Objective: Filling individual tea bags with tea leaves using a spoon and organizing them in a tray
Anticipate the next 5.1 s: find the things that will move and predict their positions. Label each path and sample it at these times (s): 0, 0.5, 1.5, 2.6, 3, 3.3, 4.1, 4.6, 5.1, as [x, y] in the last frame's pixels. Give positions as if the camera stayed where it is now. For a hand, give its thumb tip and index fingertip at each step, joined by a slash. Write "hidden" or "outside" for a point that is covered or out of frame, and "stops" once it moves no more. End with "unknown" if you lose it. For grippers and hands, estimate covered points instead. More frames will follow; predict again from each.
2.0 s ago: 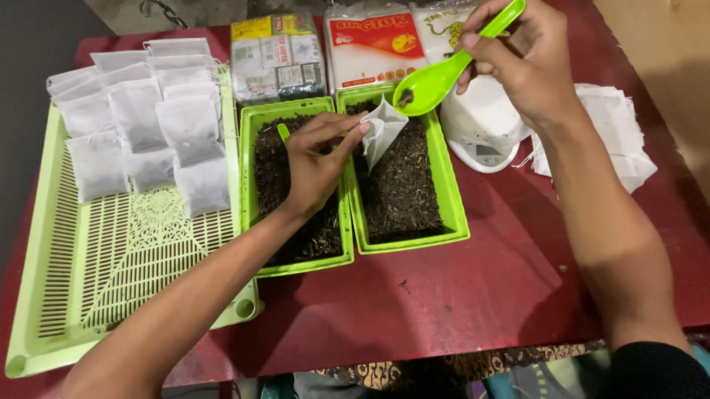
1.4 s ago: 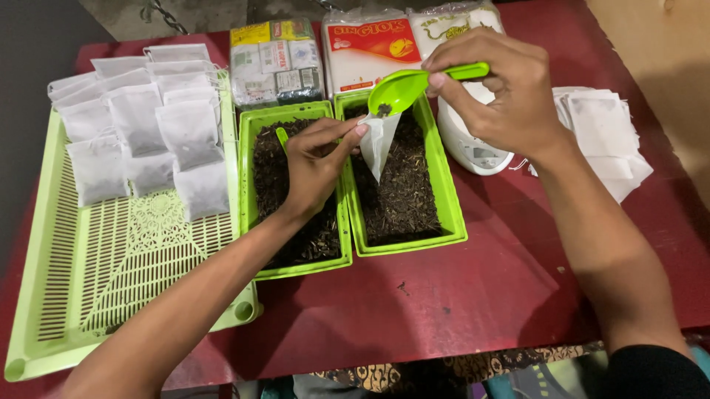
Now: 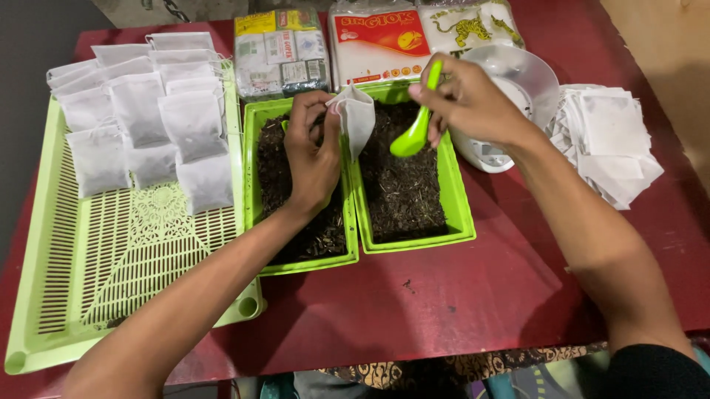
white tea bag: [355, 119] [351, 112] [362, 113] [375, 124] [378, 127] [371, 124] stops
green plastic spoon: [420, 119] [396, 193] [422, 104] [426, 139] [429, 136] [434, 118] [426, 92] [443, 113] [426, 119]
left hand: [331, 104]/[332, 97] [326, 103]/[328, 96] [343, 106]/[346, 98] [355, 116]/[357, 107] [362, 119]/[361, 115] [350, 113]/[354, 105] stops
right hand: [416, 95]/[420, 93] [385, 172]/[369, 153] [419, 93]/[416, 79] [424, 117]/[419, 117] [431, 117]/[428, 117] [439, 99]/[437, 102] [434, 83]/[433, 76] [455, 93]/[445, 88] [436, 101]/[428, 100]

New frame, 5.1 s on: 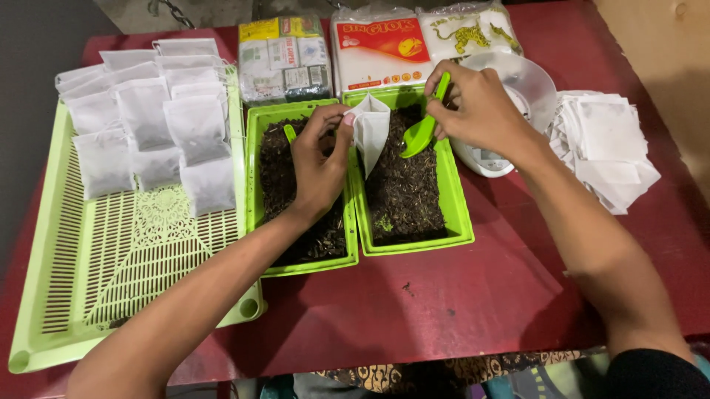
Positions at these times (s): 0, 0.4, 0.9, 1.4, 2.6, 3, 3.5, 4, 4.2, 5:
white tea bag: [371, 131] [380, 137] [383, 131] [382, 132] [379, 128] [353, 112] [357, 115] [365, 119] [367, 123] [380, 129]
green plastic spoon: [426, 124] [431, 119] [446, 87] [446, 77] [416, 78] [439, 102] [418, 117] [411, 114] [419, 107] [438, 70]
left hand: [349, 118]/[353, 115] [363, 129]/[363, 121] [368, 126]/[369, 110] [370, 129]/[371, 115] [362, 123]/[359, 111] [333, 108]/[332, 106] [338, 110]/[335, 108] [345, 113]/[348, 108] [350, 115]/[349, 110] [364, 122]/[364, 109]
right hand: [436, 107]/[428, 106] [442, 99]/[436, 96] [462, 63]/[462, 55] [470, 44]/[473, 42] [435, 89]/[429, 90] [451, 79]/[446, 63] [430, 98]/[425, 93] [418, 99]/[417, 94] [428, 96]/[424, 84] [460, 50]/[465, 45]

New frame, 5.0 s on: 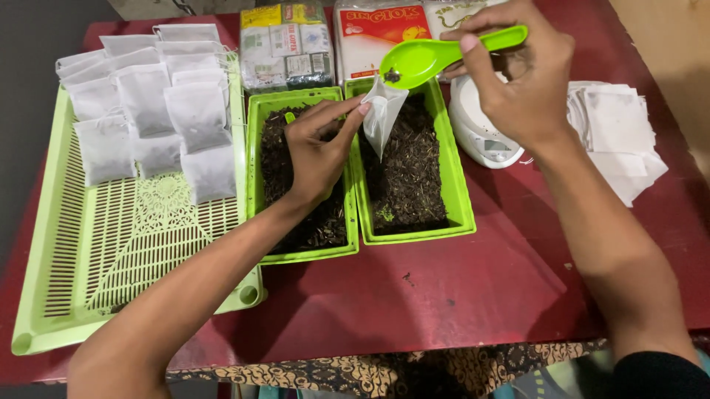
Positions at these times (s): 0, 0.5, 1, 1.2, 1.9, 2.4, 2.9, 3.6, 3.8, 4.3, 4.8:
white tea bag: [382, 115] [377, 107] [373, 112] [372, 112] [375, 114] [388, 120] [383, 125] [373, 114] [371, 114] [383, 126] [374, 94]
green plastic spoon: [442, 54] [444, 48] [427, 124] [419, 123] [440, 87] [449, 55] [430, 69] [442, 92] [426, 118] [411, 149] [411, 149]
left hand: [366, 109]/[366, 95] [357, 105]/[357, 94] [355, 104]/[356, 95] [354, 103]/[356, 98] [358, 104]/[359, 97] [373, 116]/[370, 110] [369, 112]/[366, 108] [352, 103]/[356, 99] [349, 102]/[356, 97] [366, 113]/[374, 105] [348, 98]/[367, 82]
right hand: [464, 33]/[470, 27] [466, 38]/[467, 23] [436, 105]/[424, 100] [426, 103]/[418, 100] [458, 65]/[449, 52] [471, 29]/[473, 24] [448, 59]/[445, 53] [451, 75]/[442, 42] [427, 99]/[425, 54] [397, 140]/[380, 100] [391, 110]/[385, 101]

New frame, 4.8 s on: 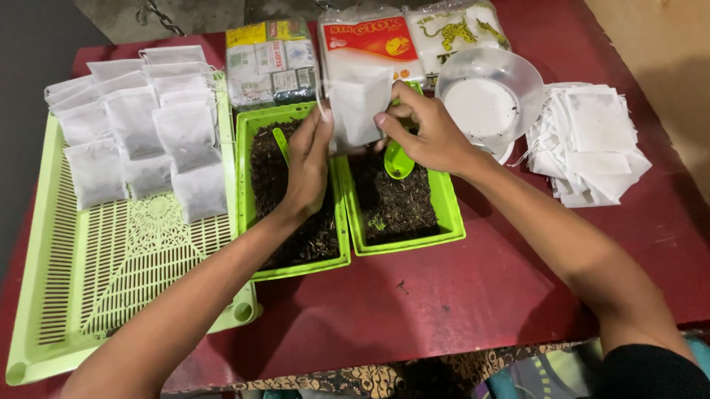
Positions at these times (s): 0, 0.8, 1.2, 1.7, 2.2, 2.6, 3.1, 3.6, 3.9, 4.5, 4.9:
white tea bag: [358, 107] [365, 90] [365, 90] [371, 114] [366, 97] [366, 108] [375, 96] [359, 95] [378, 113] [352, 97] [373, 114]
left hand: [332, 114]/[350, 96] [364, 132]/[360, 114] [365, 131]/[362, 116] [364, 132]/[363, 120] [371, 137]/[368, 136] [366, 131]/[370, 140] [373, 137]/[374, 138] [362, 124]/[368, 154] [379, 147]/[367, 150] [373, 135]/[371, 146] [376, 142]/[370, 131]
right hand: [376, 122]/[370, 114] [376, 123]/[364, 101] [380, 130]/[366, 106] [385, 133]/[370, 117] [380, 134]/[370, 119] [380, 133]/[364, 108] [387, 125]/[371, 122] [378, 137]/[367, 133] [388, 133]/[371, 127] [384, 131]/[379, 124] [387, 127]/[374, 121]

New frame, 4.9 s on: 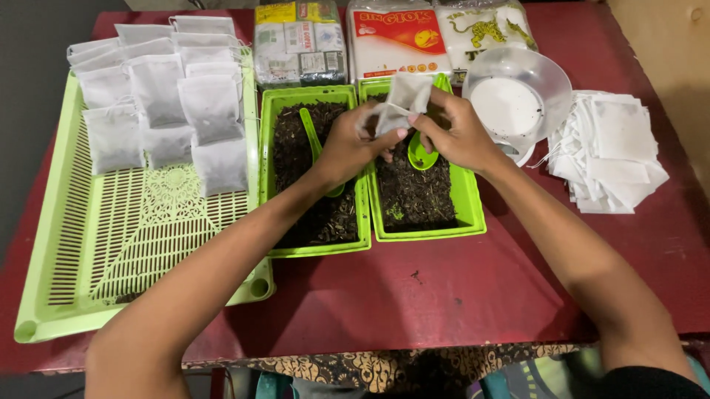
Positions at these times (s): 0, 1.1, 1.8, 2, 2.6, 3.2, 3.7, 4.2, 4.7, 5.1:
white tea bag: [404, 103] [400, 95] [397, 120] [395, 96] [401, 97] [418, 108] [406, 109] [398, 97] [390, 100] [354, 87]
left hand: [405, 131]/[399, 120] [386, 107]/[392, 106] [395, 131]/[392, 113] [394, 109]/[391, 113] [399, 124]/[392, 110] [408, 131]/[400, 117] [411, 124]/[386, 100] [386, 103]/[386, 93] [373, 93]/[368, 88] [338, 75]/[337, 79]
right hand: [415, 118]/[404, 111] [416, 112]/[399, 104] [418, 123]/[408, 109] [414, 115]/[404, 107] [420, 118]/[401, 102] [410, 128]/[402, 117] [405, 139]/[399, 123] [401, 141]/[407, 103] [430, 86]/[429, 75] [382, 105]/[389, 96]

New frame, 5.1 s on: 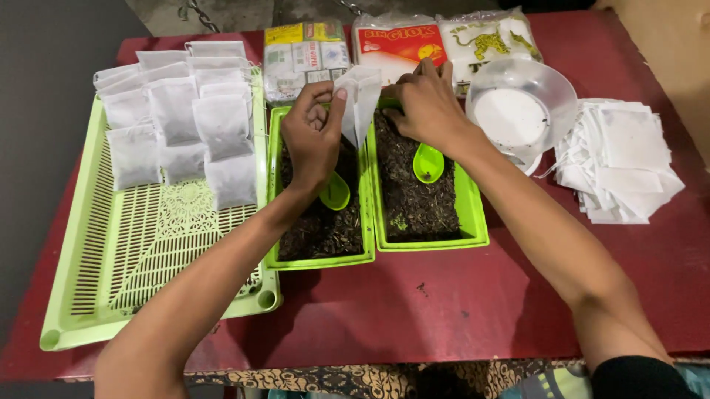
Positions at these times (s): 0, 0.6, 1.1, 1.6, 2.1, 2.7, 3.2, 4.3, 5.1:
white tea bag: [358, 103] [370, 112] [400, 125] [401, 137] [400, 122] [396, 126] [398, 129] [408, 142] [402, 133]
green plastic spoon: [428, 157] [428, 157] [440, 154] [466, 123] [464, 132] [460, 140] [455, 144] [496, 98] [456, 166]
left hand: [342, 92]/[342, 96] [355, 101]/[352, 99] [388, 117]/[385, 110] [390, 121]/[388, 110] [384, 115]/[378, 109] [383, 114]/[383, 107] [386, 117]/[386, 107] [401, 125]/[399, 112] [391, 115]/[386, 101]
right hand: [388, 118]/[395, 109] [397, 115]/[409, 84] [431, 130]/[428, 104] [459, 89]/[442, 71] [447, 131]/[437, 93] [447, 125]/[442, 109] [446, 130]/[447, 125] [483, 72]/[492, 63] [442, 142]/[447, 137]

